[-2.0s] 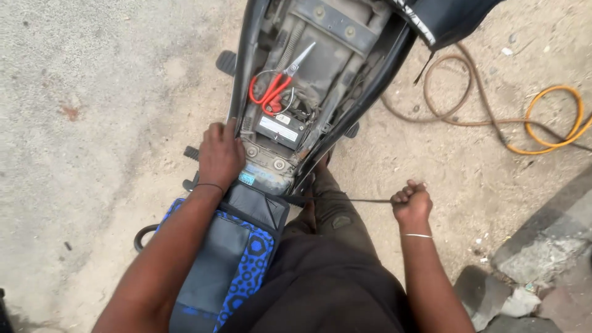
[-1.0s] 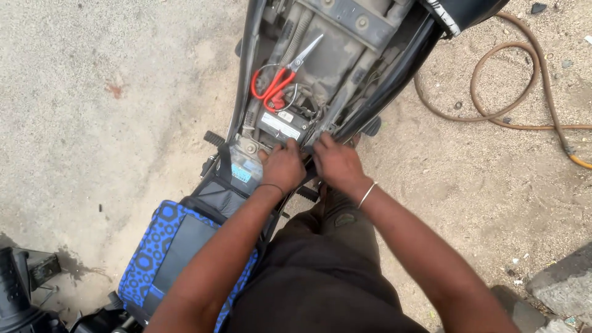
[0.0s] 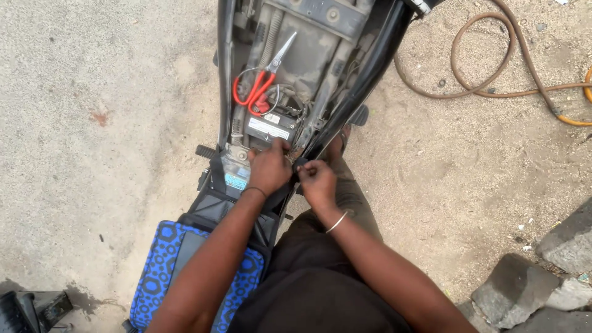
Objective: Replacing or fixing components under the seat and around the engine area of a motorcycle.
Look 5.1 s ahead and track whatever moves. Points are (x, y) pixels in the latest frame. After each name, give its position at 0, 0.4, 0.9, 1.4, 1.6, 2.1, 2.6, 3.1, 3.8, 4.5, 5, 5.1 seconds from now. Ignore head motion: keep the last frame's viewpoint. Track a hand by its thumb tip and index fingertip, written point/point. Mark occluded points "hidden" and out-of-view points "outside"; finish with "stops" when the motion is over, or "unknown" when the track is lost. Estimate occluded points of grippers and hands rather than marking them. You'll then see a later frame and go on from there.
black tank cover strap: (300, 166) (300, 168) (277, 171) (287, 174) (284, 178) (286, 175) (283, 176) (260, 189) (273, 183) (245, 198) (254, 171) (256, 164)
left hand: (284, 158)/(285, 146) (287, 157)/(287, 148) (286, 238)/(289, 234) (248, 247)/(243, 229) (244, 248)/(238, 230) (248, 246)/(252, 231) (249, 245)/(260, 233) (235, 241)/(236, 227) (262, 221)/(248, 238) (263, 215)/(257, 199) (276, 218)/(251, 194) (283, 215)/(256, 196)
right hand: (298, 169)/(304, 171) (298, 179)/(302, 160) (296, 171)/(281, 156) (294, 174)/(286, 160) (292, 173)/(283, 165) (288, 170)/(284, 159) (281, 166)/(285, 162) (270, 165)/(268, 160) (289, 158)/(286, 151) (257, 169)/(261, 165) (253, 173)/(259, 165) (257, 171)/(264, 165)

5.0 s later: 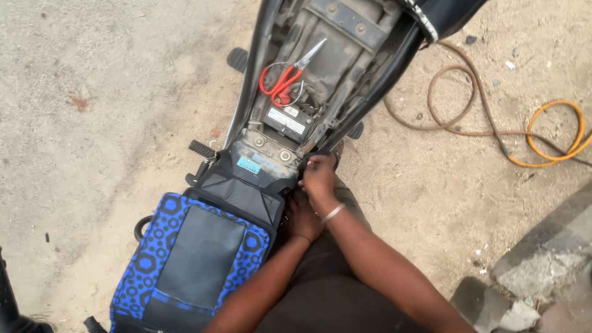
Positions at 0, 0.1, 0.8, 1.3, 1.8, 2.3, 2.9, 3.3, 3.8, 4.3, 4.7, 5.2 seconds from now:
black tank cover strap: (306, 163) (308, 155) (310, 165) (305, 176) (303, 183) (296, 185) (291, 176) (293, 173) (287, 177) (291, 178) (294, 178) (298, 179)
left hand: (322, 213)/(296, 188) (327, 211)/(297, 191) (320, 199)/(304, 195) (317, 202)/(302, 190) (316, 208)/(304, 201) (324, 213)/(303, 202) (317, 200)/(309, 184) (314, 206)/(307, 192) (295, 187)/(293, 182) (304, 162)/(301, 152) (307, 162)/(300, 162) (313, 148)/(299, 151)
right hand: (306, 164)/(310, 157) (309, 163)/(317, 157) (319, 171)/(323, 169) (315, 174)/(312, 170) (309, 165)/(304, 167) (309, 159)/(307, 162) (306, 152)/(296, 157) (310, 157)/(307, 155) (300, 165)/(300, 155) (301, 166)/(297, 155) (299, 162)/(300, 152) (305, 157)/(299, 151)

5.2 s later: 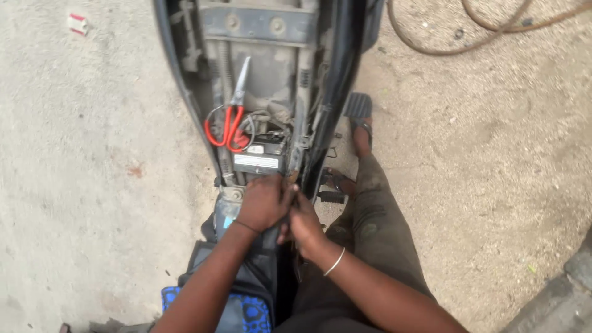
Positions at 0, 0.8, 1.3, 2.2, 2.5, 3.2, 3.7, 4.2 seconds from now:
black tank cover strap: (285, 220) (306, 211) (319, 232) (290, 205) (295, 214) (293, 236) (295, 234) (295, 231)
left hand: (295, 185)/(282, 189) (285, 187)/(276, 180) (300, 238)/(298, 232) (313, 246)/(304, 228) (312, 253)/(304, 243) (278, 182)/(277, 175) (282, 182)/(280, 178) (290, 185)/(281, 177)
right hand: (288, 196)/(283, 187) (313, 208)/(314, 202) (326, 198)/(326, 189) (301, 213)/(299, 206) (304, 213)/(301, 205) (307, 207)/(305, 199) (304, 198)/(311, 197) (304, 201)/(307, 197)

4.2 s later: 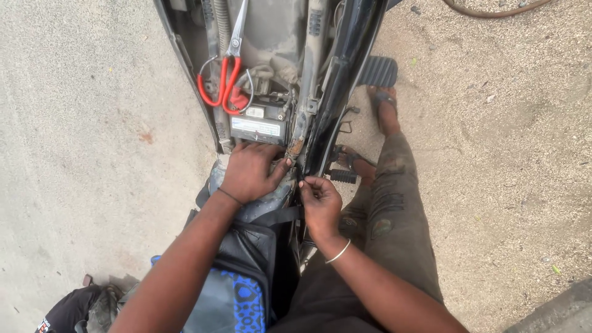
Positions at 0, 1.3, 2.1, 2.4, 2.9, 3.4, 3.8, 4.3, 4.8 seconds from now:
left hand: (288, 164)/(280, 155) (285, 162)/(277, 160) (283, 156)/(276, 155) (285, 157)/(278, 156) (284, 164)/(277, 165) (284, 163)/(278, 162) (282, 165)/(275, 168) (280, 164)/(274, 165) (285, 167)/(279, 160)

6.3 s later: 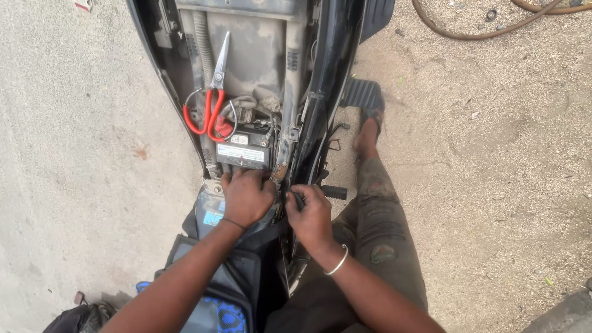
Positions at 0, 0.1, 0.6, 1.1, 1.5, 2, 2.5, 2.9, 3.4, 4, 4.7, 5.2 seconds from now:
black tank cover strap: (276, 229) (276, 230) (273, 232) (270, 235) (269, 237) (271, 228) (278, 215) (276, 216) (283, 224) (288, 225) (289, 231) (288, 222)
left hand: (268, 184)/(268, 179) (269, 183)/(268, 180) (270, 185)/(265, 182) (271, 185)/(264, 186) (275, 185)/(265, 187) (277, 185)/(270, 179) (276, 179)/(267, 175) (285, 179)/(262, 174) (282, 189)/(264, 179) (284, 188)/(267, 180) (286, 209)/(266, 189) (290, 209)/(264, 193)
right hand: (287, 195)/(293, 188) (287, 194)/(292, 188) (287, 193)/(290, 190) (285, 192)/(289, 186) (285, 195)/(288, 188) (284, 200)/(287, 184) (289, 208)/(292, 203) (293, 202)/(294, 199) (296, 203)/(300, 199) (298, 203)/(304, 199) (296, 202)/(305, 202) (304, 209)/(305, 198)

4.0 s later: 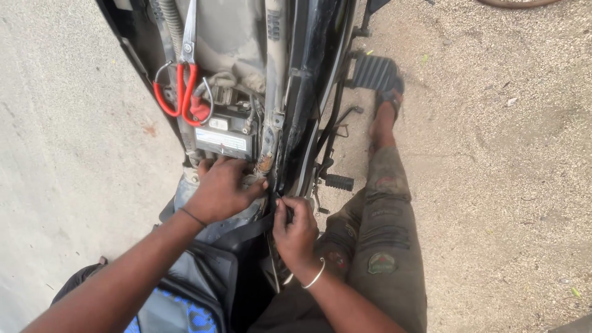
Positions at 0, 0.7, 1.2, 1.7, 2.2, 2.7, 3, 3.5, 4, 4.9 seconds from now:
black tank cover strap: (261, 226) (260, 234) (262, 223) (259, 230) (259, 232) (256, 234) (259, 234) (252, 234) (244, 239) (246, 241)
left hand: (264, 185)/(249, 171) (262, 208)/(246, 182) (269, 209)/(244, 185) (268, 209)/(248, 183) (269, 206)/(247, 186) (268, 205)/(248, 187) (271, 202)/(250, 189) (265, 192)/(249, 191) (262, 189)/(248, 188) (261, 201)/(244, 198)
right hand: (278, 203)/(285, 201) (276, 202)/(286, 204) (282, 212)/(284, 200) (279, 208)/(287, 208) (277, 213)/(284, 206) (254, 240)/(275, 212) (259, 238)/(269, 220) (270, 219)/(279, 208) (257, 224)/(275, 200) (254, 240)/(273, 200)

